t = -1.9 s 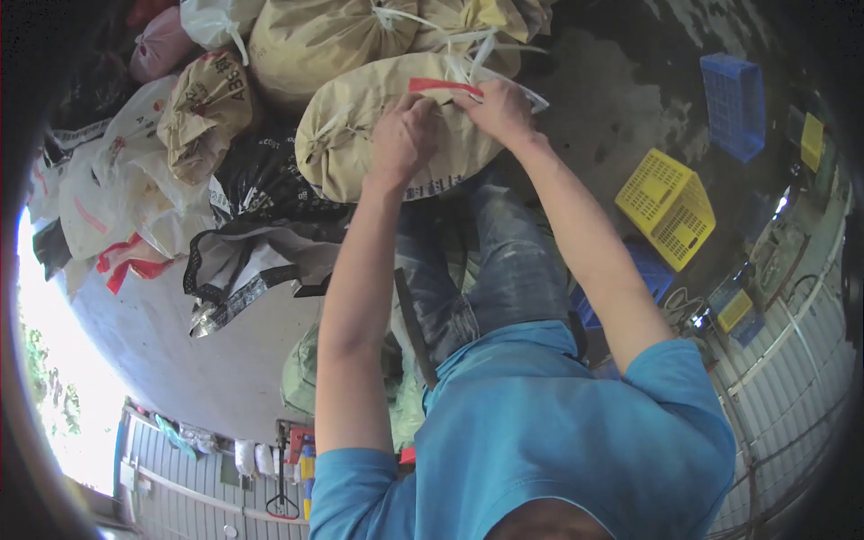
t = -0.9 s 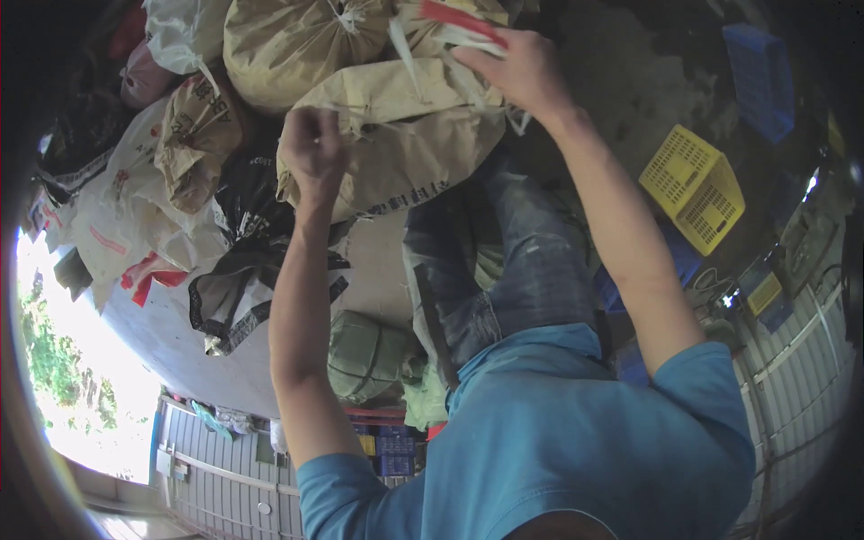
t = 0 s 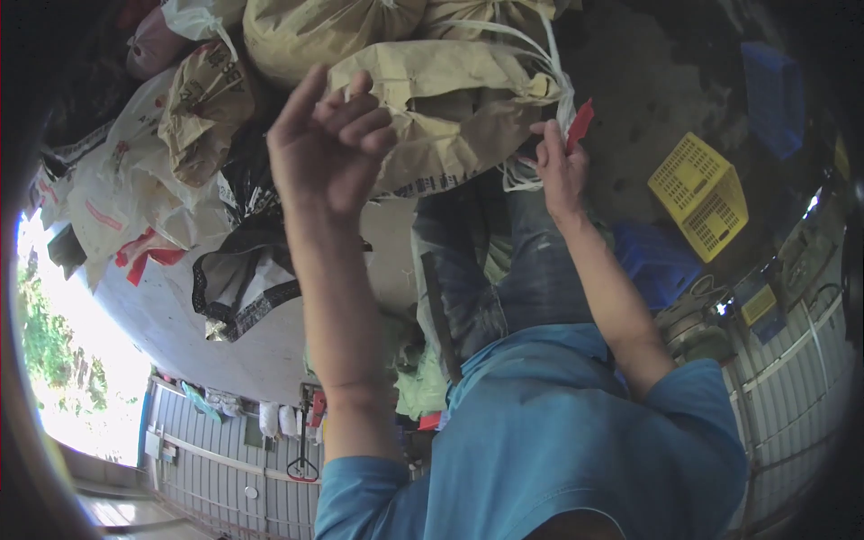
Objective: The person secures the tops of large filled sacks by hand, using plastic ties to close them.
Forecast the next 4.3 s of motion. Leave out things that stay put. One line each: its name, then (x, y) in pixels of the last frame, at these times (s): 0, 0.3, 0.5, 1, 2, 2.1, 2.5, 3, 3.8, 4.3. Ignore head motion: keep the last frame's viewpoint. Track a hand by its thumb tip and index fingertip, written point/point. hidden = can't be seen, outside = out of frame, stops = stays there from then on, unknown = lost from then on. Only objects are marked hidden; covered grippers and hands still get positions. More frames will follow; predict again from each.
bunch of white and red plastic ties: (564, 124) (611, 132) (598, 138) (483, 128) (476, 119) (479, 118) (447, 126) (400, 136) (416, 79) (400, 136)
tan sack with printed lettering: (439, 115) (439, 115) (439, 115) (416, 105) (408, 116) stops
long thin white plastic tie: (354, 92) (264, 143) (243, 109) (333, 77) (311, 134) (294, 112) (290, 75) (360, 91) (340, 219) (223, 77)
left hand: (359, 79)/(374, 103) (276, 193)/(299, 211) (80, 232)/(137, 92) (410, 112)/(409, 129) (245, 157)/(293, 145) (223, 136)/(299, 107) (111, 161)/(179, 122) (381, 121)/(372, 138) (293, 341)/(336, 348) (66, 267)/(78, 219)
right hand: (551, 120)/(531, 133) (596, 127)/(570, 130) (590, 136)/(562, 142) (469, 145)/(476, 153) (465, 136)/(473, 147) (466, 133)/(467, 136) (435, 138)/(427, 120) (412, 138)/(409, 143) (413, 134)/(382, 133) (381, 158)/(401, 173)

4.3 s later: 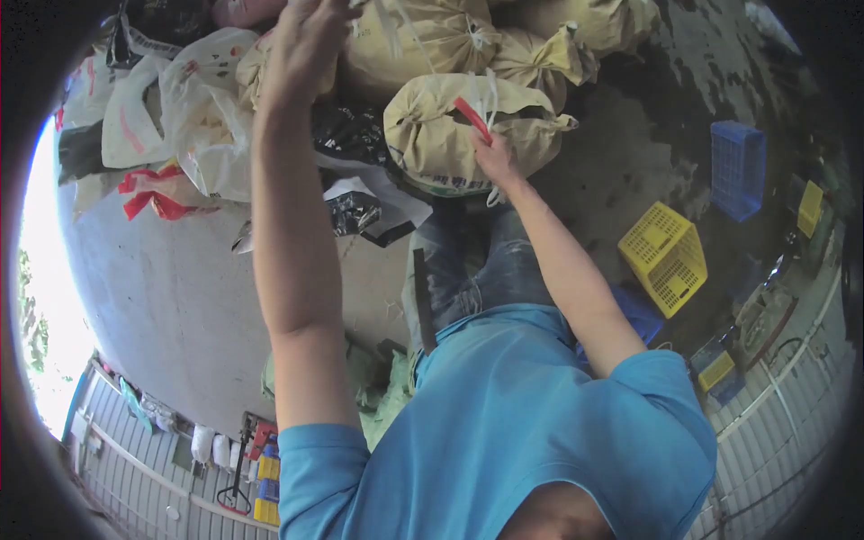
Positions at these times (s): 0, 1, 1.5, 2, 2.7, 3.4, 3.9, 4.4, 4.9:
bunch of white and red plastic ties: (486, 124) (491, 138) (497, 134) (489, 132) (577, 158) (582, 45) (577, 48) (582, 57) (634, 67)
long thin white plastic tie: (402, 30) (418, 70) (394, 167) (342, 150) (326, 136) stops
short white plastic tie: hidden hidden hidden hidden hidden hidden (561, 60) (541, 68) (555, 83)
left hand: outside (413, 122)/(409, 131) (350, 132)/(385, 137) (331, 146)/(288, 179) (226, 113)/(206, 102) (588, 144)/(578, 136) (578, 77)/(569, 72) (550, 74)/(543, 80) (555, 80)/(558, 88)
right hand: (470, 134)/(476, 152) (476, 151)/(488, 167) (478, 143)/(489, 161) (479, 142)/(483, 153) (559, 169)/(543, 167) (559, 45)/(578, 50) (543, 23)/(541, 25) (541, 15)/(542, 9) (632, 53)/(631, 65)

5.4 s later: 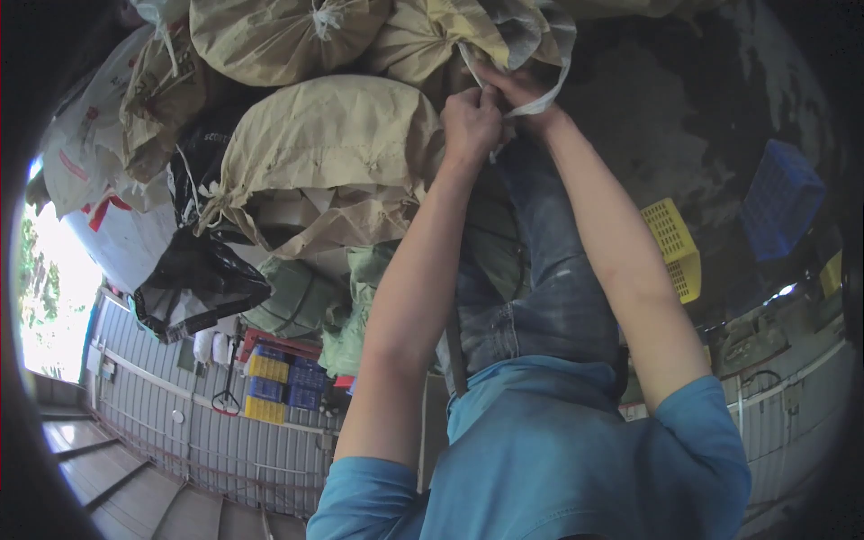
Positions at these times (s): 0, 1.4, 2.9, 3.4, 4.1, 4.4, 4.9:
bunch of white and red plastic ties: (547, 88) (524, 126) (543, 99) (543, 103) (617, 227) (592, 330) (706, 416)
small tan sack with white lining: (452, 40) (469, 22) (465, 22) (451, 14) (463, 31) stops
short white plastic tie: (475, 81) (474, 83) (450, 91) (378, 23) (549, 281) (508, 349) hidden
left hand: (489, 91)/(498, 119) (470, 42)/(464, 47) (406, 45)/(409, 53) (539, 16)/(513, 35) (619, 333)/(613, 321) (554, 385)/(546, 373) (488, 403)/(484, 381)
right hand: (477, 65)/(478, 58) (511, 157)/(522, 172) (535, 122)/(541, 136) (523, 135)/(525, 133) (630, 234)/(601, 240) (613, 319)/(591, 351) (746, 424)/(741, 429)

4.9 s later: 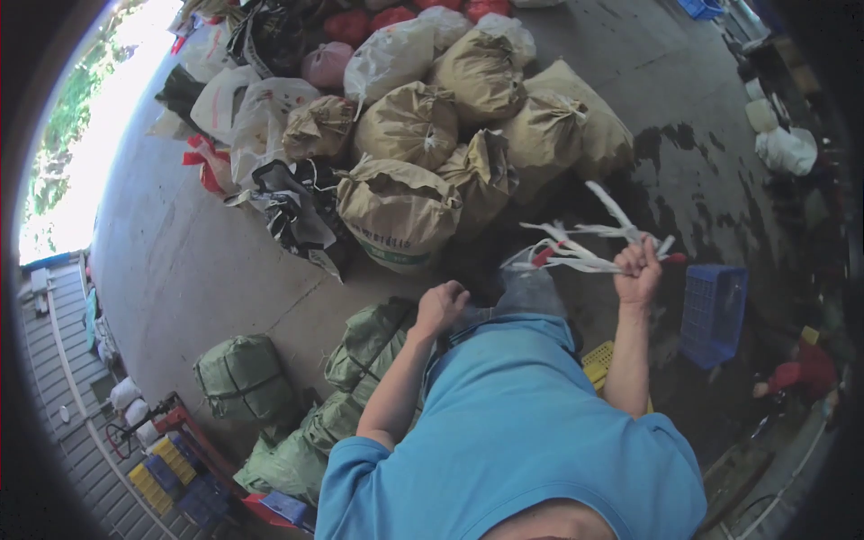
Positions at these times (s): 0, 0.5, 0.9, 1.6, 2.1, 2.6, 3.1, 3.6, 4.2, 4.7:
bunch of white and red plastic ties: (614, 252) (646, 223) (613, 131) (578, 118) (578, 116) (585, 119) (586, 120) (579, 109) (593, 96) (560, 104)
left hand: (470, 293)/(466, 293) (481, 230)/(475, 238) (569, 152)/(563, 160) (562, 102)/(560, 111) (569, 102)/(555, 108) (567, 97)/(566, 101) (565, 94)/(561, 97) (560, 102)/(561, 102) (552, 120)/(555, 122) (554, 168)/(559, 170)
right hand: (644, 241)/(639, 239) (669, 207)/(665, 201) (606, 124)/(608, 130) (569, 116)/(570, 127) (569, 113)/(569, 122) (573, 115)/(569, 124) (577, 119)/(571, 127) (573, 106)/(567, 114) (579, 104)/(578, 104) (560, 111)/(561, 108)

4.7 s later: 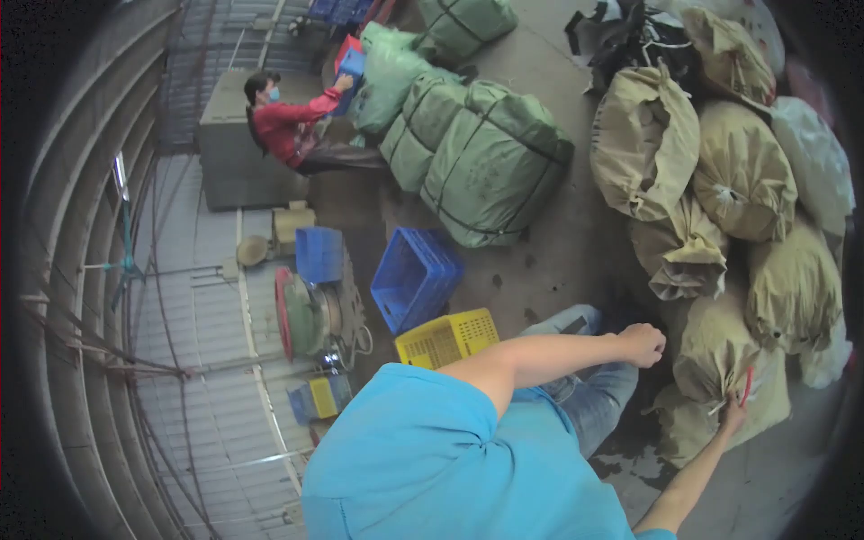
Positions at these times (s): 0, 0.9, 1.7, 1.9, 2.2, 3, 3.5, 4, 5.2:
bunch of white and red plastic ties: (741, 391) (735, 408) (739, 407) (741, 427) (746, 427) (758, 400) (757, 403) (735, 411) (741, 416)
left hand: (657, 351)/(654, 357) (630, 370)/(628, 375) (689, 408)/(686, 409) (723, 407)/(729, 396) (735, 407)/(733, 408) (739, 391)/(729, 408) (743, 385)/(739, 397) (766, 353)/(766, 364) (730, 397)/(723, 396)
right hand: (733, 388)/(737, 392) (734, 400)/(731, 409) (732, 417)/(748, 419) (743, 414)/(740, 421) (743, 413)/(733, 429) (750, 394)/(741, 404) (750, 394)/(741, 410) (731, 403)/(729, 403) (735, 405)/(725, 418)

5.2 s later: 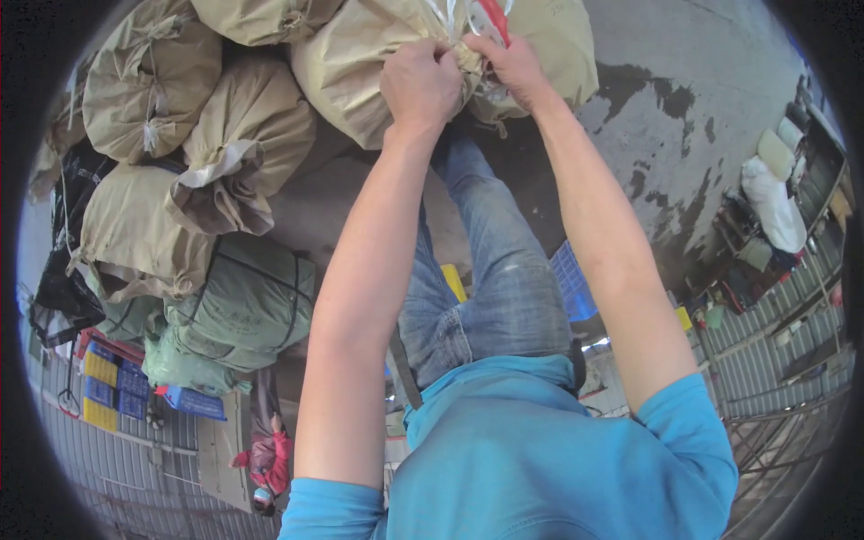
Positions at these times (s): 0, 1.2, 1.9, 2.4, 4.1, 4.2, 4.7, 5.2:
bunch of white and red plastic ties: (491, 23) (492, 33) (472, 32) (484, 33) (548, 102) (536, 120) (484, 199) (364, 239)
white plastic tie: (447, 34) (441, 44) (426, 53) (432, 49) (648, 211) (645, 287) (282, 208) (318, 233)
left hand: (443, 53)/(442, 65) (441, 59)/(439, 62) (427, 64)/(419, 76) (435, 68)/(431, 73) (668, 253)/(636, 264) (643, 321)/(602, 317) (348, 272)/(356, 280) (395, 303)/(371, 277)
right hand: (464, 38)/(489, 61) (460, 43)/(481, 68) (451, 51)/(470, 74) (459, 50)/(482, 73) (571, 73)/(537, 69) (547, 84)/(512, 101) (495, 186)/(487, 210) (363, 241)/(364, 274)

